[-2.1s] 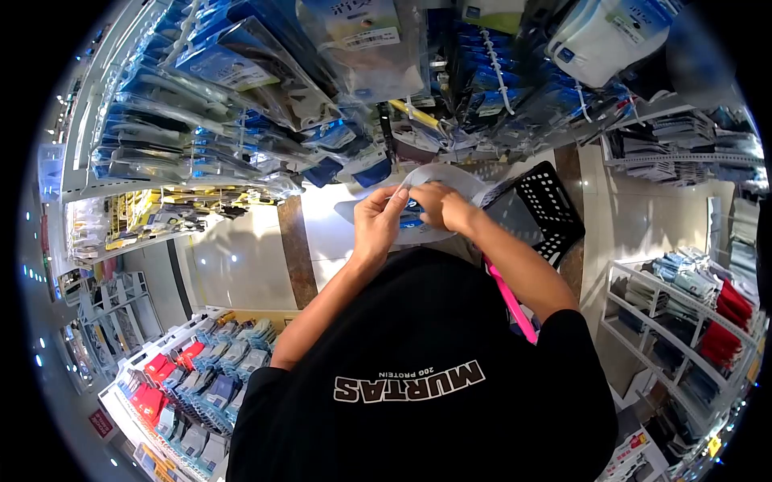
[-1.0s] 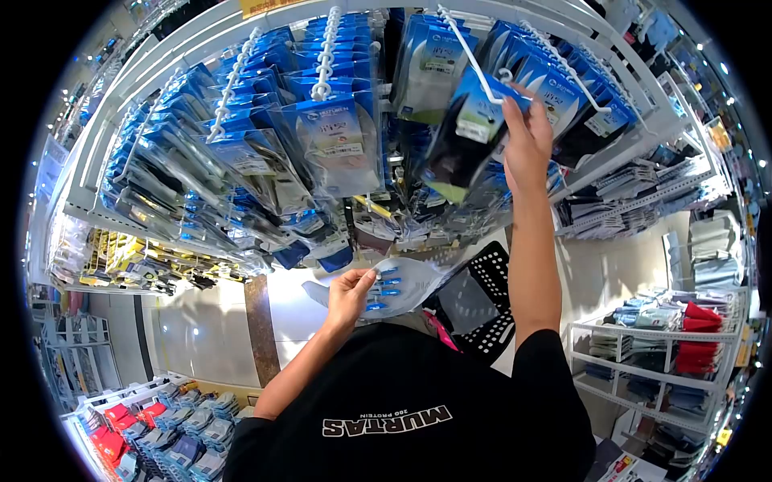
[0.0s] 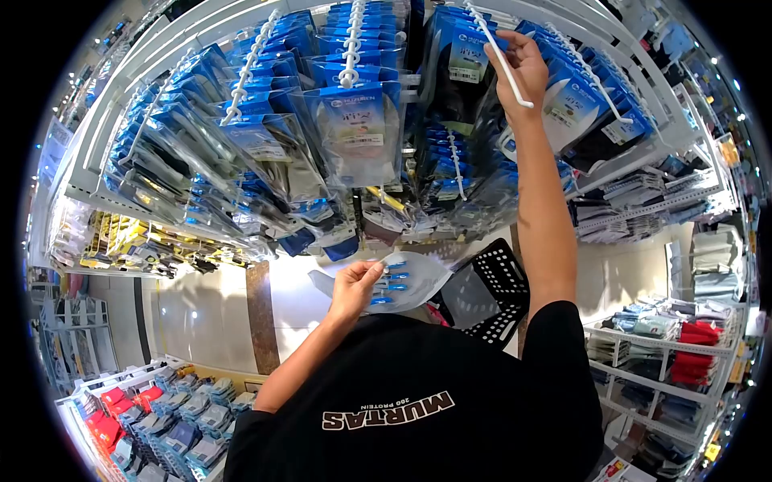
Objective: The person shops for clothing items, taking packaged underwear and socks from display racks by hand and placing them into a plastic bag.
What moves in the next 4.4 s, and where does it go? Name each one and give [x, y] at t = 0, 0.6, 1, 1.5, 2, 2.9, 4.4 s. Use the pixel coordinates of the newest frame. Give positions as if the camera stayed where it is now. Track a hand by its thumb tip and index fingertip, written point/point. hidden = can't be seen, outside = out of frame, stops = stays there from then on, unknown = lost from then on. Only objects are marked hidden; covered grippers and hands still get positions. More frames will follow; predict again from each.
translucent plastic bag: [404, 282] [396, 274] [403, 274] [396, 269] [365, 278] [400, 291] [390, 279]
black sock pack with blue header: [462, 75] [455, 93] [455, 93] [455, 93] [455, 93] hidden hidden
light gray sock pack with blue header: hidden hidden hidden [408, 252] [409, 249] [480, 113] [444, 96]
left hand: [380, 266]/[385, 270] [381, 257]/[387, 261] [394, 260]/[399, 265] [370, 254]/[373, 244] [413, 280]/[403, 263] [387, 277]/[385, 282] [368, 253]/[373, 247]
right hand: [487, 46]/[499, 34] [414, 264]/[406, 259] [411, 256]/[408, 252] [433, 250]/[436, 242] [410, 256]/[430, 221] [508, 106]/[508, 100] [439, 241]/[442, 230]

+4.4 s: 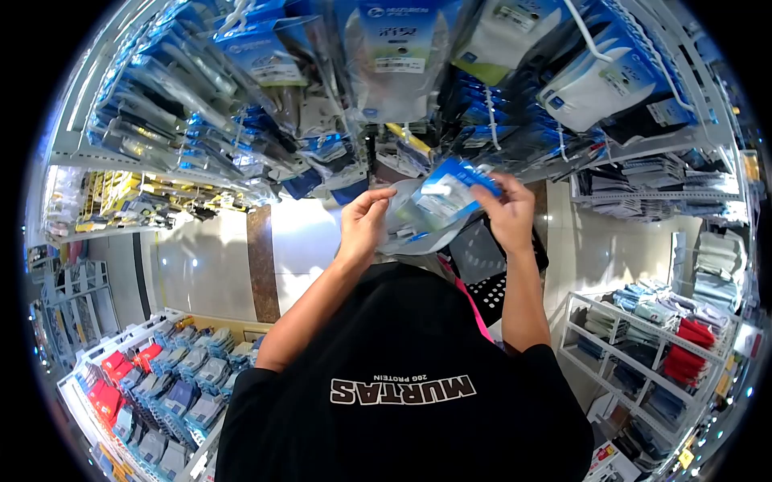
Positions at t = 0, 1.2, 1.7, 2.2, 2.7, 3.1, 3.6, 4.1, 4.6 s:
translucent plastic bag: [410, 229] [458, 266] [428, 254] [437, 243] [422, 234] [406, 229] [422, 247] [423, 223] [442, 237]
black sock pack with blue header: [440, 201] [476, 202] [527, 49] [516, 42] stops
gray sock pack with blue header: hidden hidden hidden hidden hidden [413, 224] [460, 213] [471, 194] [533, 158]
left hand: [387, 199]/[393, 192] [453, 252]/[441, 240] [413, 239]/[407, 236] [416, 220]/[417, 226] [430, 226]/[433, 231] [394, 204]/[397, 200] [426, 231]/[423, 226] [449, 238]/[434, 237] [429, 239]/[421, 226]
right hand: [471, 191]/[475, 180] [521, 165]/[519, 156] [570, 31]/[567, 28] [462, 217]/[454, 217] [428, 221]/[425, 218] [417, 222]/[422, 212] [491, 176]/[488, 167] [460, 199]/[490, 173] [565, 152]/[566, 144]

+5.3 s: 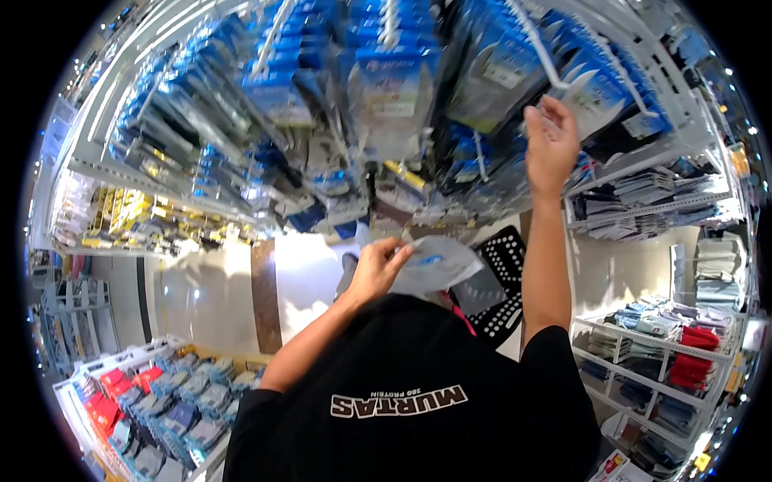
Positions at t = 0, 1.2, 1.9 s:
translucent plastic bag: [432, 265] [398, 254] [410, 239]
sock pack with blue header: [428, 261] [430, 238] [471, 227]
left hand: [410, 249]/[404, 251] [383, 235]/[390, 236] [437, 264]/[432, 252]
right hand: [528, 110]/[540, 102] [449, 230]/[453, 220] [462, 225]/[492, 208]

